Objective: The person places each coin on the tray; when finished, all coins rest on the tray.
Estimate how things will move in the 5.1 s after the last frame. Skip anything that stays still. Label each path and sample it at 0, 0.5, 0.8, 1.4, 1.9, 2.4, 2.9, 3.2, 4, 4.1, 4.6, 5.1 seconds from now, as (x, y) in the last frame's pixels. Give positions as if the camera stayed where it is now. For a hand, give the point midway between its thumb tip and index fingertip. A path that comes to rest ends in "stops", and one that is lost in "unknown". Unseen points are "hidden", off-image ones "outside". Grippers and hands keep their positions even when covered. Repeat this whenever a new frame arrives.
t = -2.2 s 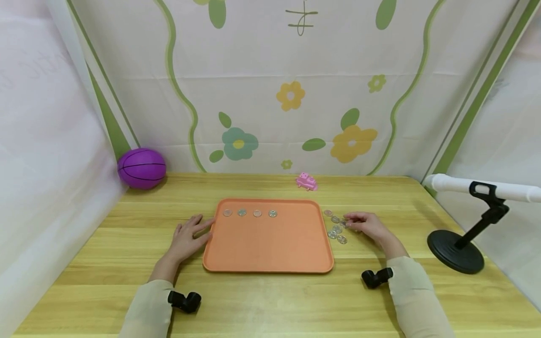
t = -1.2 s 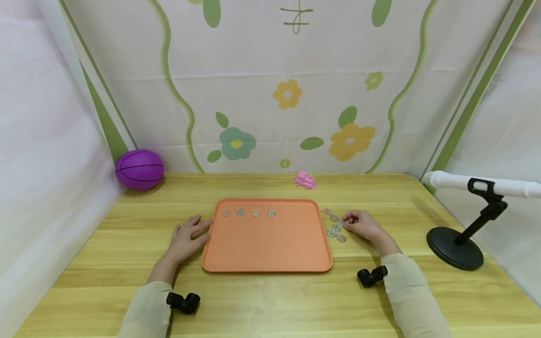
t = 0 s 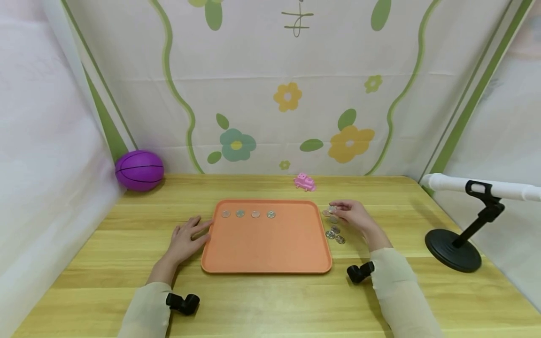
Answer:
silver coin: (332, 208) (299, 202) (290, 206) (289, 213) stops
right hand: (332, 209) (299, 200) (290, 206) (290, 211) (290, 212) (304, 200) (332, 210) (340, 225) (341, 240) stops

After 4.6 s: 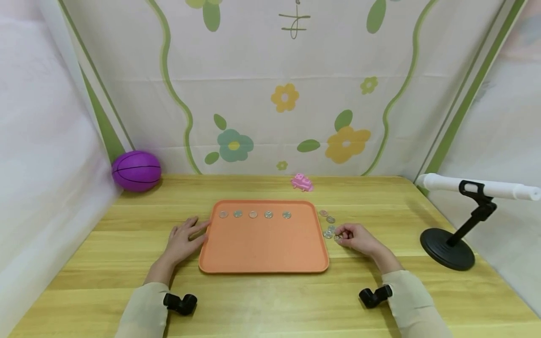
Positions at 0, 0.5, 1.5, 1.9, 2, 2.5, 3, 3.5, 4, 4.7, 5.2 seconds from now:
silver coin: (338, 238) (339, 238) (340, 236) (339, 232) (337, 227) (299, 205) (252, 208) (227, 223) (221, 235) stops
right hand: (339, 241) (339, 241) (340, 239) (339, 233) (337, 228) (299, 205) (252, 208) (226, 221) (219, 234) (218, 234) (235, 217)

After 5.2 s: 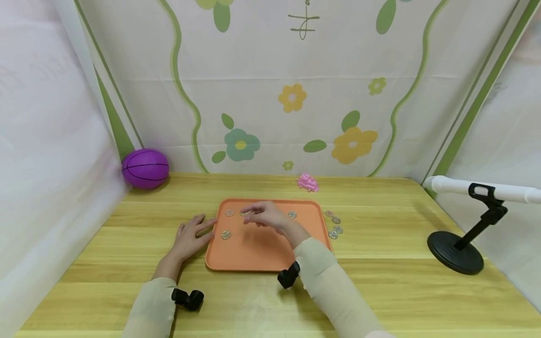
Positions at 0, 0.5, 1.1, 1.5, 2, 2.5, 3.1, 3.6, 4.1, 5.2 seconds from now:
silver coin: (333, 235) (333, 235) (333, 235) (333, 235) (333, 235) (334, 235) (336, 235) (336, 233) (336, 232) (328, 211)
right hand: (242, 215) (287, 206) (329, 214) (338, 224) (336, 233) (333, 236) (335, 235) (335, 235) (336, 235) (328, 210)

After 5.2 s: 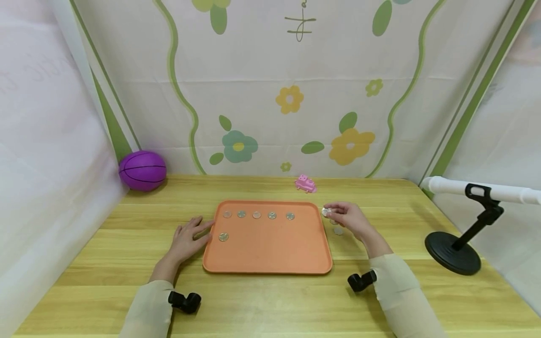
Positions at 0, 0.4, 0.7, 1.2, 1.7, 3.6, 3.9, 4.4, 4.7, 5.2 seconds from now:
silver coin: (325, 212) (294, 200) (262, 206) (243, 223) (241, 232) stops
right hand: (326, 211) (294, 200) (262, 205) (243, 222) (240, 231) (325, 214) (338, 220) (339, 228) (337, 231) (338, 233)

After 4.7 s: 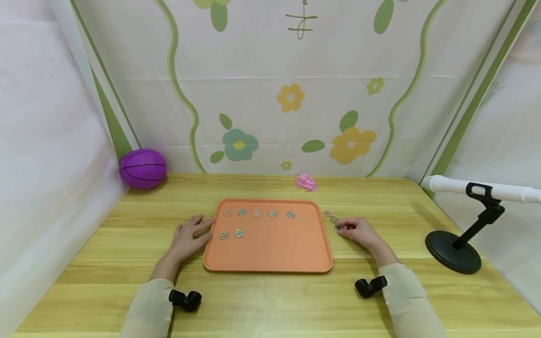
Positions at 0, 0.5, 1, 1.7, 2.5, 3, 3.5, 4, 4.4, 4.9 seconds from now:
silver coin: (340, 229) (340, 229) (338, 229) (297, 214) (257, 229) (253, 232) stops
right hand: (338, 230) (339, 232) (338, 231) (298, 213) (257, 228) (255, 232) (298, 210) (333, 210) (336, 217) (334, 219)

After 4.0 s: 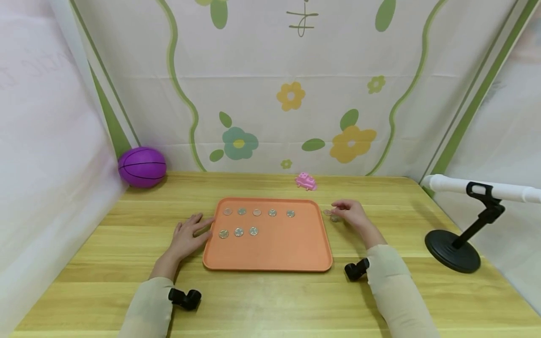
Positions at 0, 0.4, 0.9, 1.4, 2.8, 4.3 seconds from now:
silver coin: (334, 218) (334, 218) (334, 218) (335, 217) (309, 213) (268, 232)
right hand: (333, 209) (336, 216) (334, 218) (334, 219) (308, 211) (271, 230)

